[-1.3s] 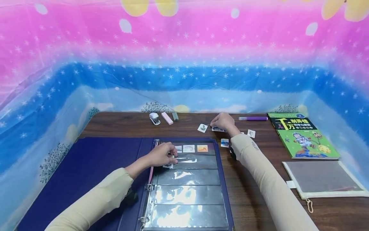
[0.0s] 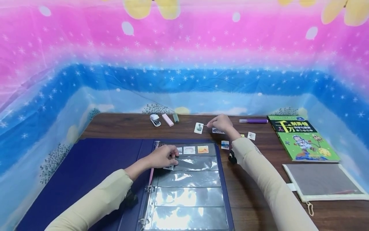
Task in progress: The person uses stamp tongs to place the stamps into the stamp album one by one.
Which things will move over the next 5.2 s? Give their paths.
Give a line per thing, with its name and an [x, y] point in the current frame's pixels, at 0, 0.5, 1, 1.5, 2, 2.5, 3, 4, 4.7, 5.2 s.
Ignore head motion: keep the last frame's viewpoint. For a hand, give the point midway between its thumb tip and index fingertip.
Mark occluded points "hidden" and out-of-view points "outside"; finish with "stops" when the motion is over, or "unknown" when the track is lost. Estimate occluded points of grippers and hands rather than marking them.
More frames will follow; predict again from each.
metal stamp tongs: [207, 126] [195, 139] [191, 151] [190, 155] [190, 157] [189, 157] [191, 149] [233, 139] [232, 142] [221, 137]
white stamp with dark green figure: [199, 128] [186, 142] [182, 155] [182, 161] [181, 163] stops
blue and white landscape stamp: [225, 145] [225, 145] [225, 145] [225, 145] [225, 145] [225, 145] [225, 145] [225, 145] [225, 145] [213, 140]
right hand: [203, 125] [192, 137] [188, 149] [187, 153] [187, 154] [186, 154] [190, 147] [229, 138] [227, 139] [217, 136]

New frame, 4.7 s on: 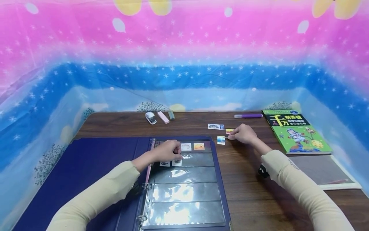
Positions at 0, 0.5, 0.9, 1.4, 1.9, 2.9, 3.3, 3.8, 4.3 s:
metal stamp tongs: [228, 137] [217, 134] [198, 143] [195, 151] [196, 154] [196, 155] [197, 148] [216, 128] [231, 122]
blue and white landscape stamp: [221, 141] [209, 137] [191, 145] [188, 154] [189, 159] stops
right hand: [223, 135] [212, 132] [195, 141] [192, 148] [193, 151] [193, 151] [195, 146] [212, 128] [227, 122]

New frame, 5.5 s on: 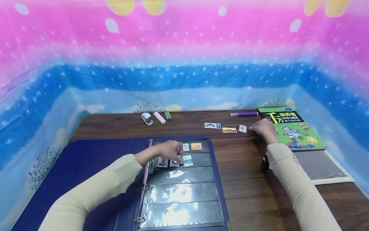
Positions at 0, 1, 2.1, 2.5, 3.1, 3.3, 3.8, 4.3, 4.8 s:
metal stamp tongs: [249, 128] [247, 129] [205, 144] [208, 150] [208, 151] [208, 151] [206, 151] [207, 150] [221, 132]
small white stamp with reddish drawing: [243, 129] [240, 130] [197, 148] [200, 153] [200, 156] stops
right hand: [245, 127] [243, 128] [203, 142] [204, 147] [204, 148] [203, 148] [202, 148] [203, 147] [216, 131]

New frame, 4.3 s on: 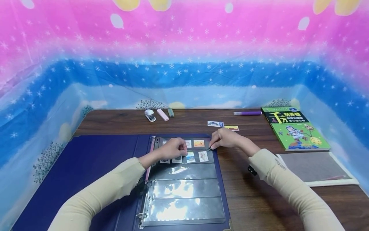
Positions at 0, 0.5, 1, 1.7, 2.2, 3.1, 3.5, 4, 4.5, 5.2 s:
metal stamp tongs: [209, 149] [224, 130] [232, 125] [227, 124] [228, 122] [197, 136] [192, 153] [189, 159] [190, 161] [187, 162]
wide white and blue stamp: [216, 124] [216, 124] [216, 124] [216, 124] [216, 122] [183, 141] [179, 157] [177, 162] [176, 168] [173, 168]
left hand: [183, 151] [181, 158] [167, 170] [167, 171] [167, 172] [167, 167] [166, 163] stops
right hand: [206, 146] [219, 130] [229, 124] [223, 123] [224, 121] [195, 135] [189, 150] [187, 155] [187, 158] [185, 159]

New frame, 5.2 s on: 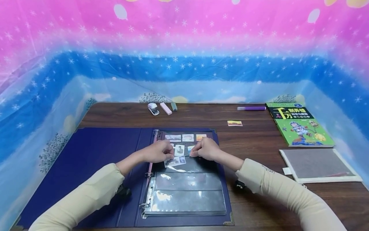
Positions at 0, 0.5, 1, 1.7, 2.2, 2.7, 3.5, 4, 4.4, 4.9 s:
metal stamp tongs: [189, 156] [189, 158] [188, 157] [237, 119] [246, 125] [244, 125] [238, 119] [213, 140] [210, 154] [211, 157]
wide yellow and red stamp: [235, 123] [235, 123] [235, 123] [235, 123] [235, 123] [234, 124] [226, 120] [201, 142] [197, 156] [198, 161]
left hand: [169, 156] [169, 156] [170, 157] [176, 158] stops
right hand: [187, 152] [187, 155] [186, 155] [232, 118] [242, 122] [240, 123] [234, 120] [211, 138] [207, 151] [208, 154]

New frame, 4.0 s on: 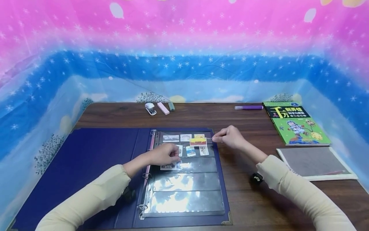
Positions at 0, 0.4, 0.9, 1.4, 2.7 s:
metal stamp tongs: [211, 139] [208, 154] [208, 157] [208, 156] [211, 147]
wide yellow and red stamp: [198, 142] [195, 156] [196, 161] [195, 162] [197, 164]
right hand: [209, 138] [205, 150] [205, 154] [204, 154] [208, 144]

